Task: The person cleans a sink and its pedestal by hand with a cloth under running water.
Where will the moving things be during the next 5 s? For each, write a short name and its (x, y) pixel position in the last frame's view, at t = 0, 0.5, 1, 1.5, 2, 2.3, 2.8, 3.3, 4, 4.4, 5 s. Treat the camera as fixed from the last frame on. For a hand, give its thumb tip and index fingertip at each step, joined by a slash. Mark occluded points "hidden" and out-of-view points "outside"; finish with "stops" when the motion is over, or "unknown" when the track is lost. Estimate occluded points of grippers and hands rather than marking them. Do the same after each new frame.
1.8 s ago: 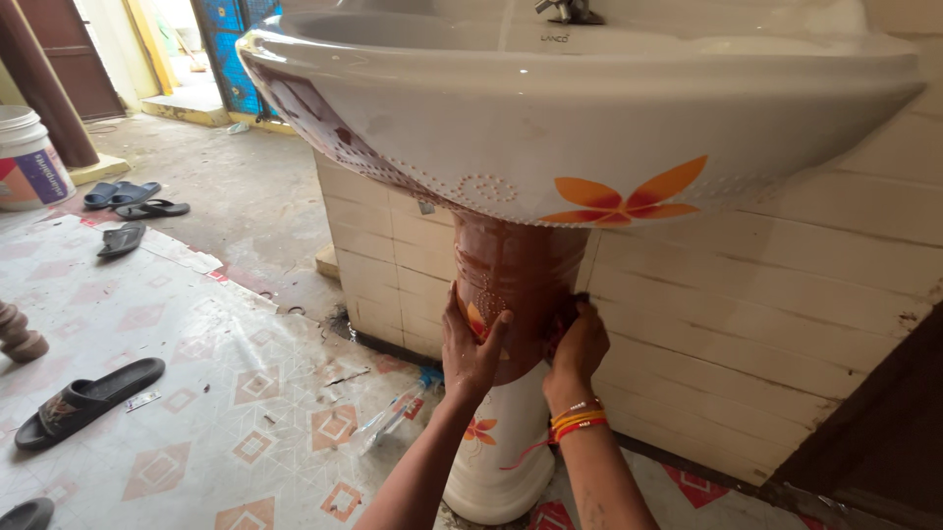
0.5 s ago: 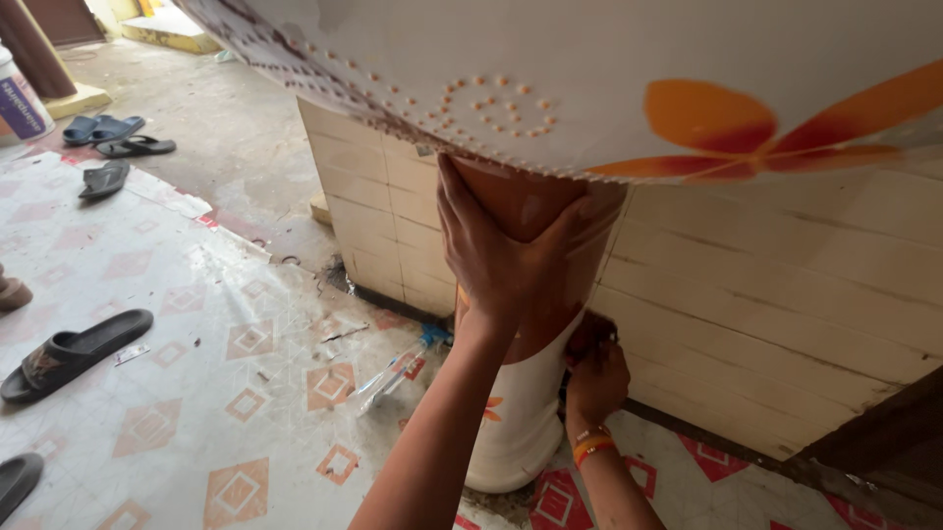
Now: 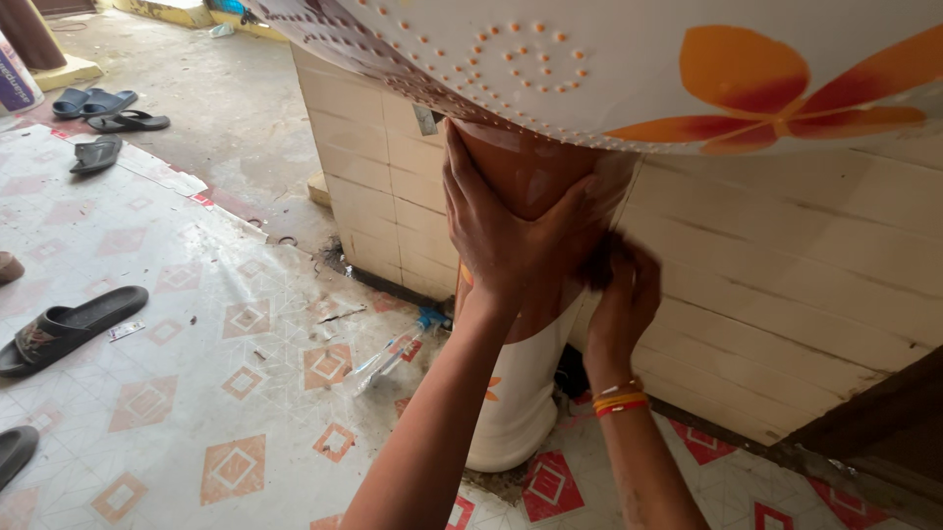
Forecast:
dark red and black cloth: (601, 261) (581, 332) (607, 269) (489, 275) (477, 354) (524, 224) (499, 328) (479, 350) (530, 278) (562, 410) outside
left hand: (587, 186)/(442, 124) (574, 220)/(445, 153) (532, 350)/(446, 292) (460, 412)/(440, 422) (435, 403)/(427, 407) (437, 392)/(429, 398) (441, 358)/(435, 361) (437, 356)/(433, 361) (471, 249)/(487, 253) (90, 107)/(158, 98) outside
right hand: (622, 257)/(619, 245) (570, 328)/(573, 334) (604, 262)/(618, 260) (499, 314)/(466, 284) (497, 379)/(487, 367) (558, 296)/(512, 266) (536, 354)/(513, 342) (498, 387)/(479, 373) (555, 321)/(521, 290) (625, 480)/(564, 444) outside

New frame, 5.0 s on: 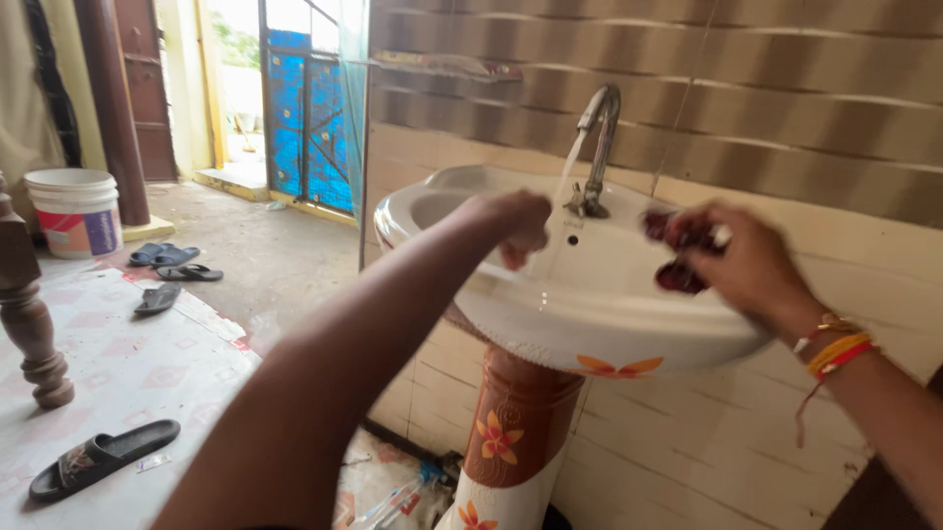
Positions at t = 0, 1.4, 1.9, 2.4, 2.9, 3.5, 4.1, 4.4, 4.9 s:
dark red and black cloth: (681, 250) (660, 282) (660, 282) (659, 282) (656, 282) (656, 284) (652, 281) (656, 286) (608, 206)
left hand: (526, 260)/(525, 247) (580, 206)/(567, 180) (567, 214)/(568, 203) (595, 216)/(563, 210) (582, 222)/(557, 205) (578, 208)/(562, 225) (571, 169)/(570, 185) (579, 175)/(570, 189) (621, 144)/(621, 194)
right hand: (682, 252)/(679, 225) (655, 265)/(655, 253) (651, 265)/(656, 255) (654, 264)/(656, 254) (654, 265)/(655, 253) (654, 264)/(656, 255) (654, 262)/(654, 252) (658, 265)/(656, 254) (628, 160)/(616, 167)

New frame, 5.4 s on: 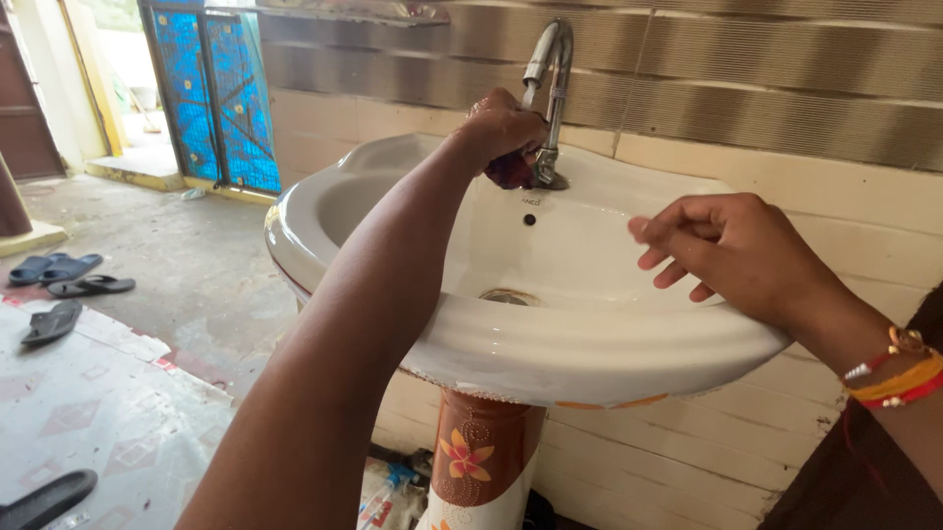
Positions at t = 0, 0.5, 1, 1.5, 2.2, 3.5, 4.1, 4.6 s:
dark red and black cloth: (511, 162) (504, 155) (511, 188) (496, 127) (518, 18) (497, 177) (490, 173) (498, 200)
left hand: (531, 139)/(528, 144) (564, 107)/(535, 125) (550, 161)/(525, 164) (504, 77)/(509, 101) (587, 33)/(578, 17) (528, 163)/(499, 136) (537, 105)/(515, 149) (553, 168)/(521, 167)
right hand: (640, 217)/(644, 246) (637, 225)/(644, 253) (634, 229)/(640, 261) (632, 230)/(645, 266) (643, 205)/(653, 251) (657, 212)/(666, 251) stops

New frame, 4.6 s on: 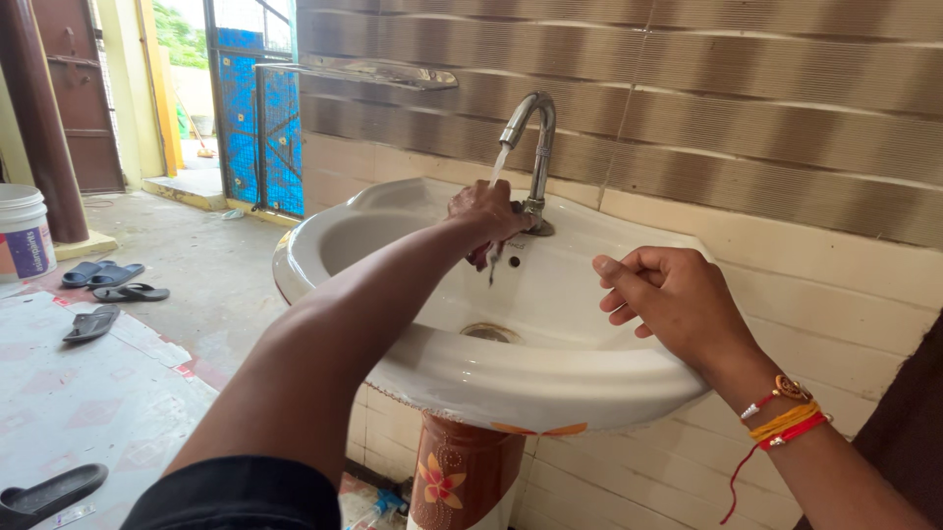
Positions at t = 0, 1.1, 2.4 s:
dark red and black cloth: (486, 246) (489, 235) (497, 196)
left hand: (536, 220)/(509, 218) (509, 214)/(495, 207) (484, 191)/(501, 175)
right hand: (600, 262)/(610, 298) (607, 256)/(609, 288) (502, 251)/(527, 157)

